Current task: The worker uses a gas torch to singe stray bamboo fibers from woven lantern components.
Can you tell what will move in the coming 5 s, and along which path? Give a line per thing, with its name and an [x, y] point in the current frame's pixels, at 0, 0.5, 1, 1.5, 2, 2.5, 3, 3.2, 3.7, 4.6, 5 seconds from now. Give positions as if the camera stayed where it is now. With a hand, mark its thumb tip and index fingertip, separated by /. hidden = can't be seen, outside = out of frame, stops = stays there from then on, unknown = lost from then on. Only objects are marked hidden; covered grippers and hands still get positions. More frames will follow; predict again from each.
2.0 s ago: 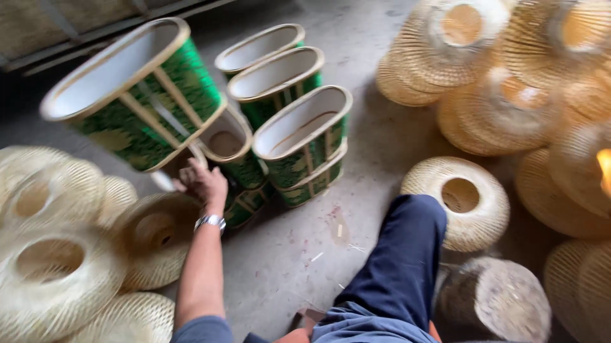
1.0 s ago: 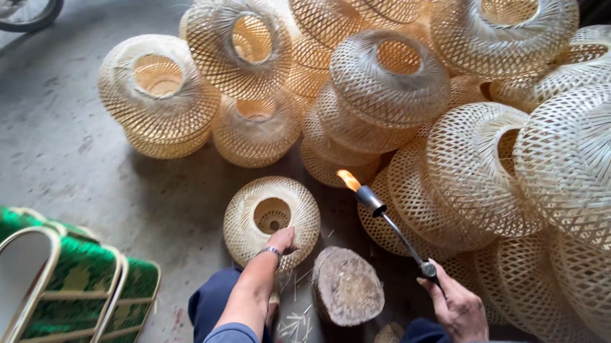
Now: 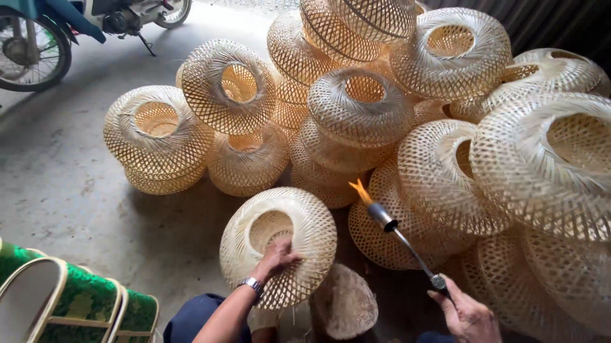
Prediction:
gas torch with green hose: [418, 259] [460, 342] [447, 337] [444, 339] [439, 320] [428, 304] [414, 299] [392, 277] [374, 233] [333, 271] [335, 309]
round woven bamboo lantern shade: [278, 246] [354, 309] [355, 325] [338, 326] [332, 326] [333, 312] [332, 319] [328, 318] [327, 316] [334, 308] [340, 318]
left hand: [301, 257]/[297, 242] [349, 335]/[357, 314] outside/[350, 324] outside/[356, 323] outside/[350, 322] [338, 341]/[351, 311] outside/[347, 320] outside/[325, 310] [313, 324]/[305, 298] [290, 301]/[283, 283] [268, 291]/[260, 274]
right hand: [436, 293]/[441, 270] outside outside outside outside [443, 337]/[452, 331] [429, 330]/[441, 323] [408, 301]/[419, 292] [381, 244]/[405, 243] [346, 289]/[361, 281] [359, 336]/[372, 324]

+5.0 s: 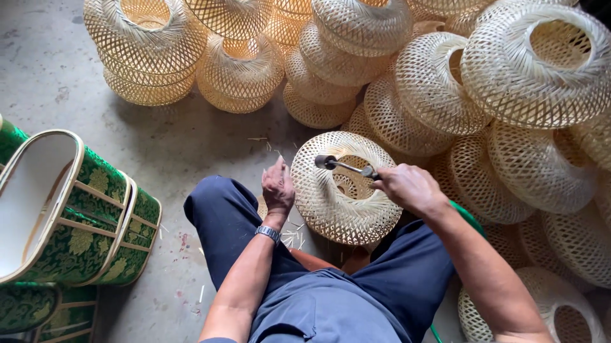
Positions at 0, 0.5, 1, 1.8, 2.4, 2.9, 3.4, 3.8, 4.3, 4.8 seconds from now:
gas torch with green hose: [355, 170] [346, 208] [363, 214] [439, 239] [452, 214] [402, 172] [376, 194] stops
left hand: [288, 171]/[282, 157] [271, 170]/[265, 155] [271, 173]/[265, 159] [293, 177]/[291, 164] [352, 226]/[354, 194] [346, 233]/[345, 205] [334, 204]/[344, 186] [356, 222]/[354, 200] [359, 224]/[353, 204] [348, 220]/[351, 205]
right hand: [374, 185]/[384, 180] [365, 225]/[378, 216] [385, 231]/[393, 225] [456, 260]/[462, 251] [462, 232]/[468, 236] [416, 190]/[416, 184] [385, 218]/[392, 213] [376, 220]/[383, 210] stops

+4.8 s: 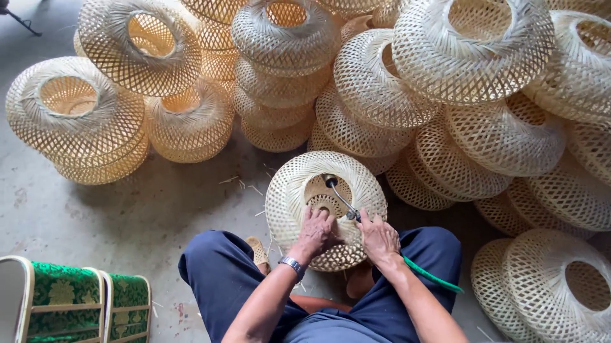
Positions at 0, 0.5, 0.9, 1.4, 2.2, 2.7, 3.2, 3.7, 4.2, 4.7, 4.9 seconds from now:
gas torch with green hose: [346, 204] [348, 201] [346, 205] [343, 206] [343, 199] [348, 200] [348, 195] [340, 181] [352, 189] [342, 181] [347, 176]
round woven bamboo lantern shade: [326, 211] [326, 208] [332, 202] [328, 205] [319, 203] [324, 211] [313, 206] [297, 171] [312, 154] [304, 158] [308, 164]
left hand: [334, 233]/[332, 218] [332, 234]/[332, 215] [327, 241]/[329, 205] [328, 250]/[325, 211] [341, 241]/[333, 209] [339, 238]/[332, 209] [333, 235]/[335, 217] [321, 217]/[318, 209] [299, 207]/[299, 204] [304, 213]/[304, 210] [305, 219]/[304, 214]
right hand: [356, 226]/[361, 213] [359, 223]/[363, 214] [360, 222]/[364, 210] [360, 225]/[363, 215] [359, 220]/[362, 210] [358, 221]/[362, 212] [361, 216]/[366, 205] [355, 201]/[367, 200] [370, 185]/[375, 186] [367, 204]/[372, 195] [369, 200]/[376, 194]

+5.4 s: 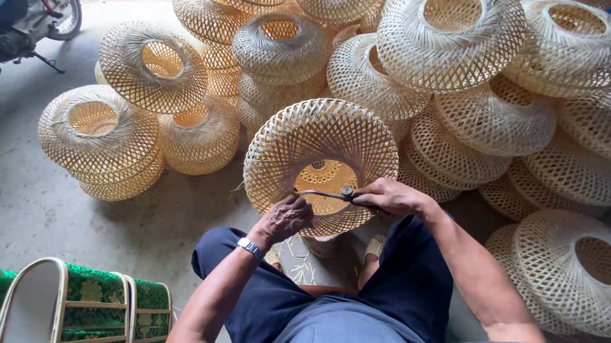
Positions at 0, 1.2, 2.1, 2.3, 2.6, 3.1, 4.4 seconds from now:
gas torch with green hose: [332, 195] [334, 169] [329, 170] [345, 149] [346, 181] [393, 180] [373, 146]
round woven bamboo lantern shade: [321, 168] [305, 151] [301, 173] [288, 154] [307, 150] [290, 194] [263, 141]
left hand: [308, 224]/[306, 215] [305, 208]/[312, 199] [320, 218]/[324, 205] [318, 205]/[315, 201] [308, 201]/[310, 196] [311, 216]/[305, 204] [244, 122]/[246, 125]
right hand: [357, 202]/[353, 204] [360, 186]/[354, 181] [348, 189]/[344, 170] [361, 164]/[365, 156] [364, 179]/[376, 180] [419, 202]/[411, 194] [400, 168]/[391, 161]

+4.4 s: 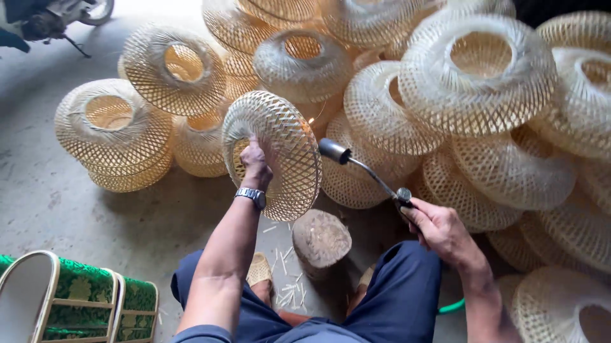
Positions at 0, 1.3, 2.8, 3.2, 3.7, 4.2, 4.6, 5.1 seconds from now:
gas torch with green hose: [382, 183] [342, 191] [336, 207] [341, 205] [350, 214] [349, 218] [349, 204] [350, 204]
round woven bamboo lantern shade: [271, 155] [216, 121] [223, 148] [228, 154] [226, 127] [234, 146] [235, 160] [235, 152]
left hand: [255, 134]/[257, 137] [186, 129]/[199, 127] [184, 153]/[201, 156] [187, 150]/[202, 149] [179, 148]/[206, 135] [185, 146]/[215, 141] [190, 155]/[215, 148] [199, 159]/[218, 148]
right hand: [408, 211]/[399, 201] [372, 219]/[365, 217] [368, 230]/[360, 224] [370, 230]/[364, 225] [381, 236]/[372, 235] [381, 239]/[373, 238] [375, 235]/[368, 234] [378, 238]/[368, 229]

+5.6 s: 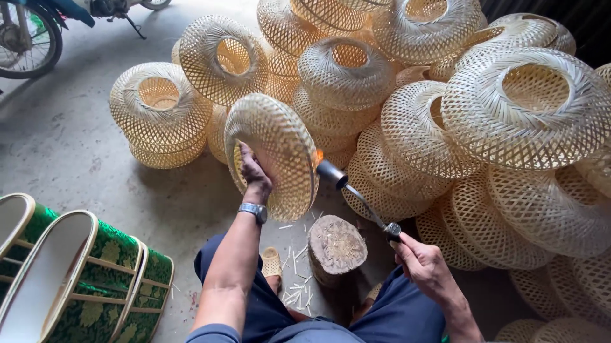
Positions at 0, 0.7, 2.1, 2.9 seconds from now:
gas torch with green hose: [372, 210] [381, 215] [386, 159] [381, 145]
round woven bamboo lantern shade: [271, 157] [273, 143] [278, 149] [282, 170]
left hand: [239, 145]/[261, 142] [230, 135]/[256, 135] [233, 140]/[260, 143] [244, 163]/[261, 170]
right hand: [398, 247]/[389, 245] [407, 250]/[396, 240] [414, 190]/[413, 183] [410, 170]/[429, 160]

